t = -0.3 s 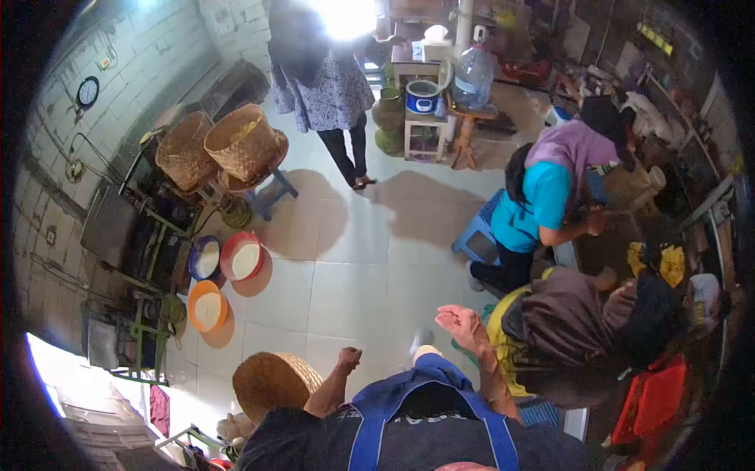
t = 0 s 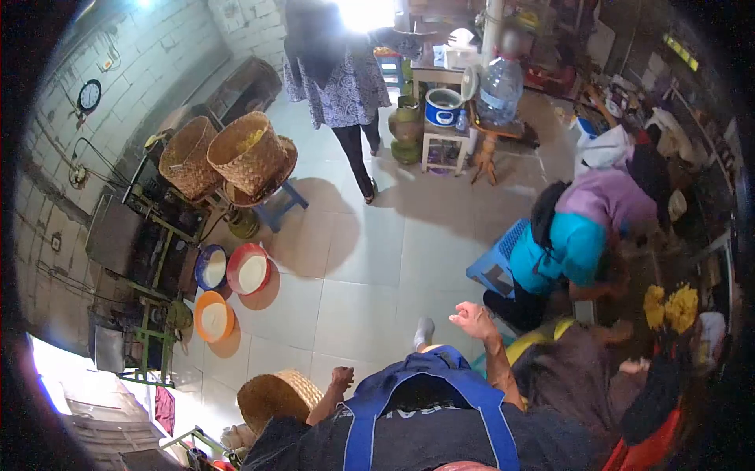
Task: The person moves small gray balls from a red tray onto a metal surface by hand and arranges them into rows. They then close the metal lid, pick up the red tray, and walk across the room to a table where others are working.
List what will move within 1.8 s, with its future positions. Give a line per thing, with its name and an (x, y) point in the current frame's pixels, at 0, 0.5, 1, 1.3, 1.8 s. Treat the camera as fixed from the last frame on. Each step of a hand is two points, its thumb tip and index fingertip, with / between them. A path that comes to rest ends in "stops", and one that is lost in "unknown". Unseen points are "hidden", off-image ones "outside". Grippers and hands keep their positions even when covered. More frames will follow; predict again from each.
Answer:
left hand: (353, 367)/(354, 371) (360, 291)/(360, 295) (368, 174)/(366, 179) (422, 127)/(420, 130) (523, 147)/(525, 148)
right hand: (452, 317)/(459, 307) (436, 214)/(439, 213) (484, 210)/(485, 215) (502, 191)/(506, 196) (545, 147)/(549, 153)

